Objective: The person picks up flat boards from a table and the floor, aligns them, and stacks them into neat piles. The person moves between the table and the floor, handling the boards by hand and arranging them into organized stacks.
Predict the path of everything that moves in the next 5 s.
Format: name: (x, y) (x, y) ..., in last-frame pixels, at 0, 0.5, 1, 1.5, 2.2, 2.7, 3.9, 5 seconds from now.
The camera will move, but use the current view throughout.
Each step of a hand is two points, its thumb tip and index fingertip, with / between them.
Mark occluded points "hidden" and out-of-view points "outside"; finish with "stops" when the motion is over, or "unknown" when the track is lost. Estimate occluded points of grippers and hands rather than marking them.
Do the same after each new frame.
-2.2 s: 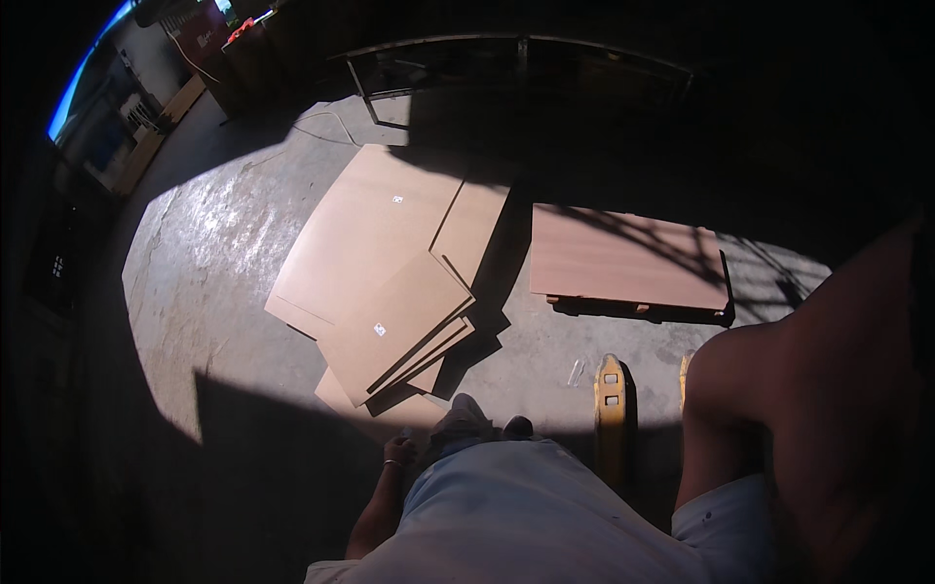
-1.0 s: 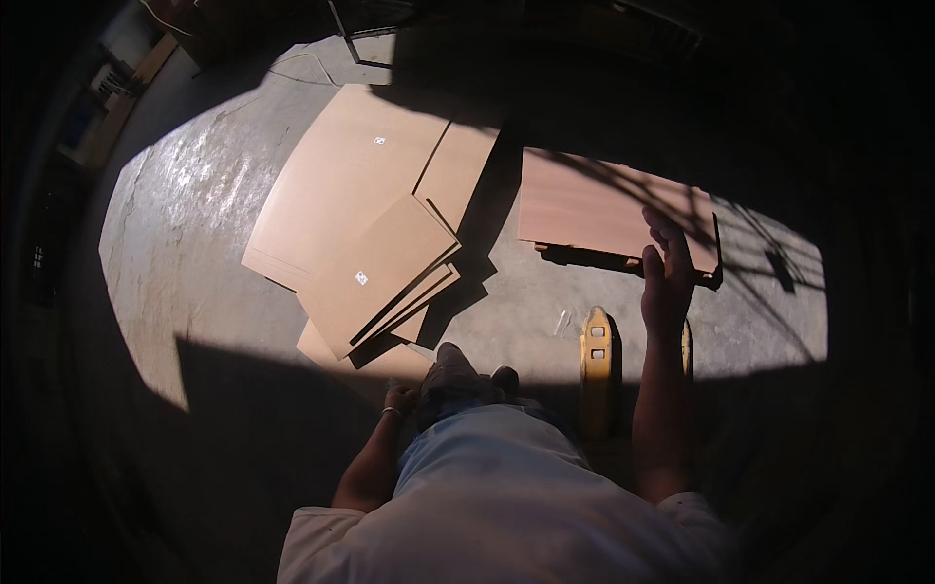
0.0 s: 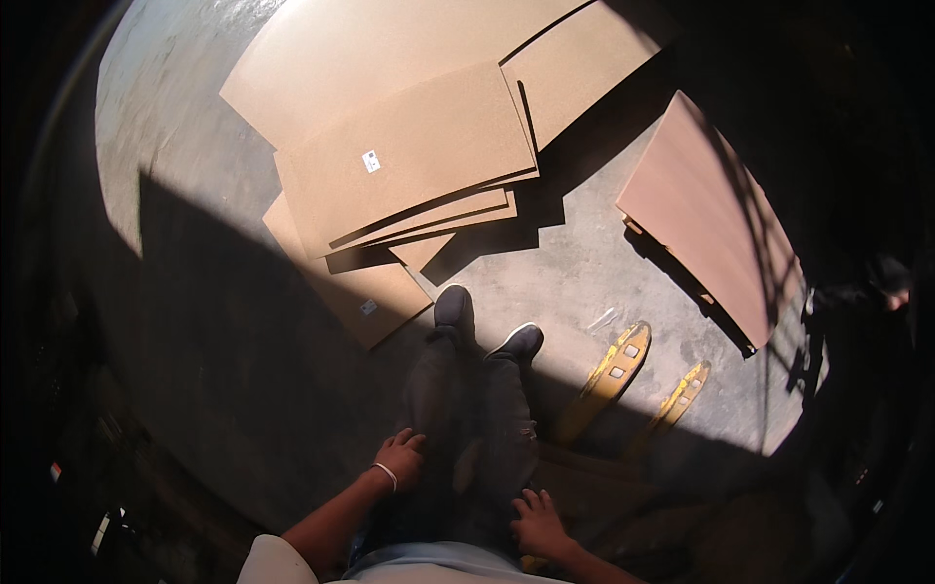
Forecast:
stack of small tan boards: (409, 161) (409, 161) (414, 161) (414, 168) (482, 202) (589, 236) (660, 206) (666, 230)
pair of large tan boards: (409, 44) (409, 44) (409, 44) (409, 44) (409, 44) (409, 44) (409, 44) (394, 145)
left hand: (419, 471)/(418, 466) (353, 311)/(346, 311) (295, 222)/(297, 236) (299, 224)/(296, 239) (334, 239)/(336, 254) (488, 166)/(466, 182) (563, 210)/(558, 196) (407, 254)/(405, 269)
right hand: (519, 532)/(520, 526) (522, 191)/(548, 182) (500, 172)/(532, 164) (498, 181)/(528, 170) (562, 221)/(572, 228) (633, 322)/(629, 321) (642, 290)/(626, 288) (593, 249)/(595, 238)

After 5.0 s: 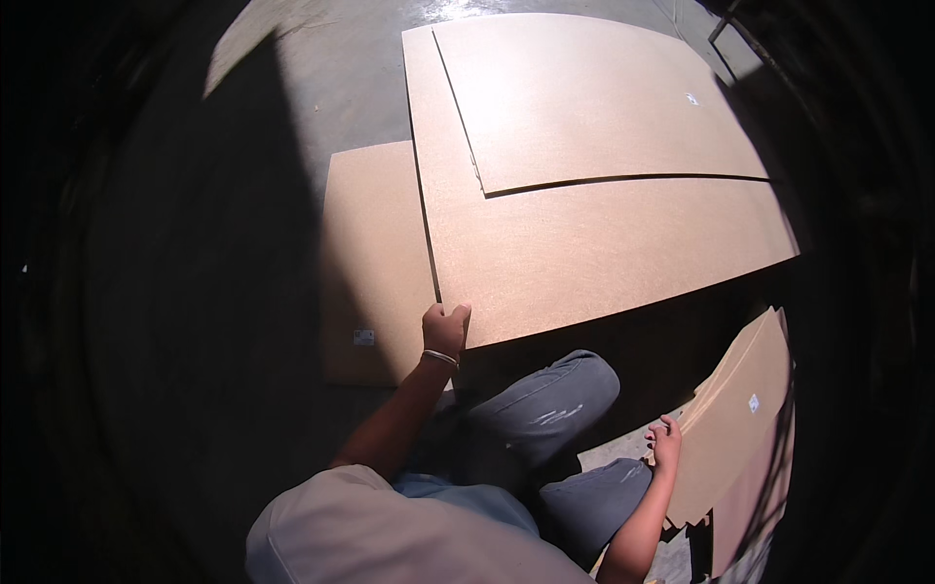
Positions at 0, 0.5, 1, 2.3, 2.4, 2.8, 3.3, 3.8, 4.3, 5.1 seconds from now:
pair of large tan boards: (592, 153) (623, 145) (646, 58) (618, 130) (614, 128) (613, 140) (605, 139) (612, 147) (652, 163) (652, 163)
left hand: (467, 304)/(452, 321) (413, 289)/(416, 282) (237, 121)/(273, 114) (355, 244)/(365, 245) (364, 249)/(366, 245) (398, 283)/(391, 284) (416, 290)/(413, 291) (492, 283)/(487, 271) (655, 330)/(660, 314) (632, 363)/(632, 356)
right hand: (657, 427)/(661, 416) (653, 430)/(657, 419) (650, 430)/(651, 424) (651, 427)/(654, 418) (649, 430)/(653, 421) (650, 436)/(653, 427) (648, 435)/(652, 425) (646, 432)/(649, 422) (642, 431)/(645, 423) (638, 433)/(641, 424)

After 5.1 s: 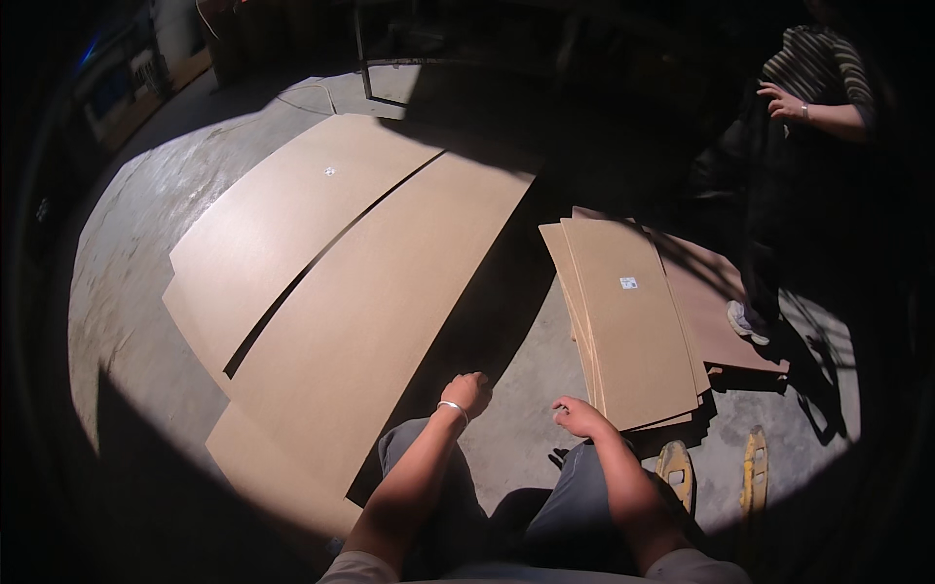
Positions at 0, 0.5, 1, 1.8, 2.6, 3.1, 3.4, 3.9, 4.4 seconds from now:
right hand: (556, 417)/(555, 409) (510, 411)/(508, 399) (475, 432)/(474, 424) (472, 437)/(472, 433) stops

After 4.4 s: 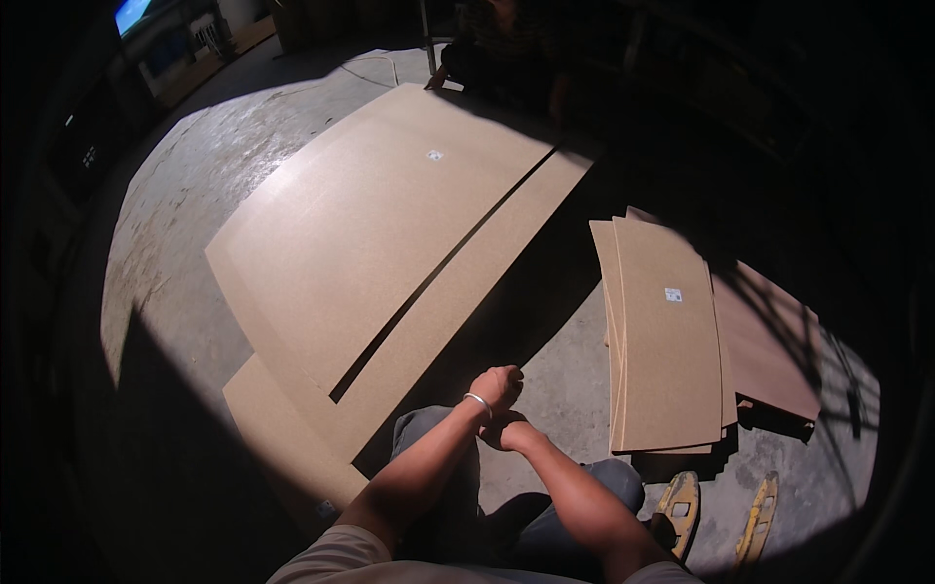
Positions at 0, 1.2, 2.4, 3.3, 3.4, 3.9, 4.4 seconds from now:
left hand: (519, 383)/(516, 382) (485, 365)/(485, 360) (496, 366)/(496, 360) (448, 352)/(444, 345) (407, 360)/(401, 354) (305, 417)/(312, 425) (313, 422)/(316, 432)
right hand: (481, 432)/(484, 425) (465, 432)/(469, 422) (473, 427)/(477, 420) (478, 425)/(478, 413) (478, 424)/(476, 412) (479, 433)/(474, 422) (412, 428)/(411, 429)

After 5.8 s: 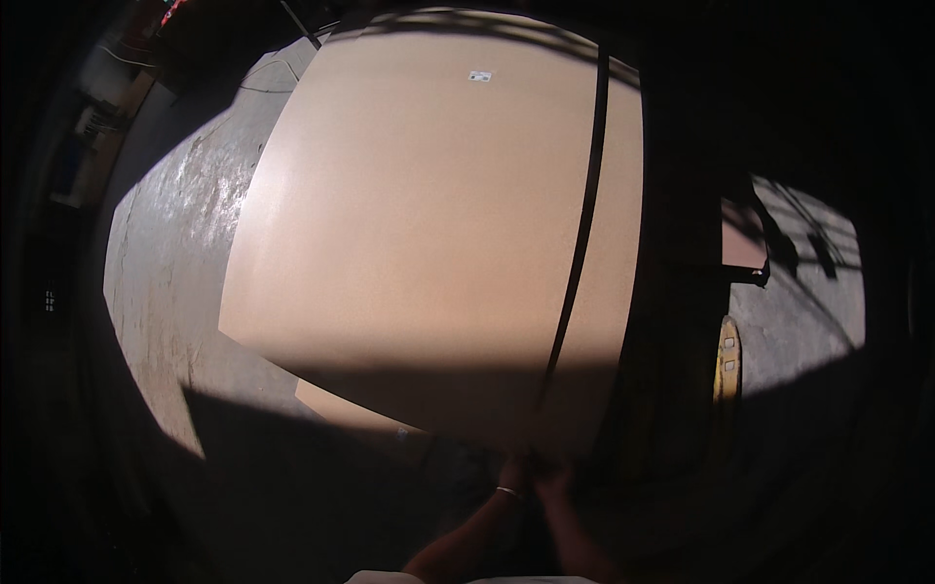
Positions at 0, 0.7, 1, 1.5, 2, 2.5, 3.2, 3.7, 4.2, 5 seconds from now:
pair of large tan boards: (446, 226) (568, 233) (620, 242) (715, 271) (718, 270) (691, 292) (723, 258) stops
left hand: (535, 463)/(532, 451) (357, 356)/(376, 354) (429, 343)/(446, 348) (586, 314)/(588, 324) (667, 318)/(657, 320) (658, 329)/(657, 335) (625, 341)/(623, 341) (622, 407)/(617, 405) (592, 429)/(588, 427) (593, 385)/(590, 386)
right hand: (569, 452)/(548, 440) (594, 474)/(600, 472) (607, 453)/(626, 452) (711, 429)/(705, 426) (711, 378)/(707, 374) (680, 360)/(669, 356) (690, 398)/(683, 395) (662, 365)/(658, 372) (647, 448)/(649, 443) (620, 356)/(611, 362)

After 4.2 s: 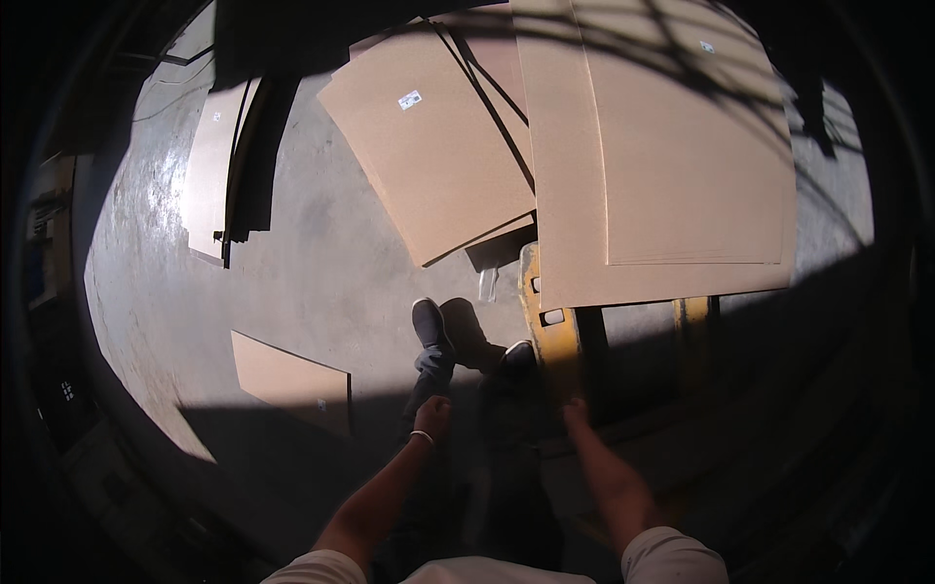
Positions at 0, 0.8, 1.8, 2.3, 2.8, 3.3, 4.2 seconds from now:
small tan board with label: (292, 383) (292, 383) (292, 383) (292, 383) (292, 383) (307, 361) (307, 361)
left hand: (448, 405)/(448, 401) (432, 359)/(435, 356) (310, 254)/(317, 245) (279, 291)/(273, 281) (299, 382)/(298, 380) (356, 386)/(359, 384) (361, 410)/(366, 407)
right hand: (563, 403)/(570, 393) (495, 301)/(496, 303) (432, 240)/(428, 236) (434, 200)/(430, 199) (434, 188)/(431, 188) (454, 182)/(446, 186) (342, 346)/(342, 335)

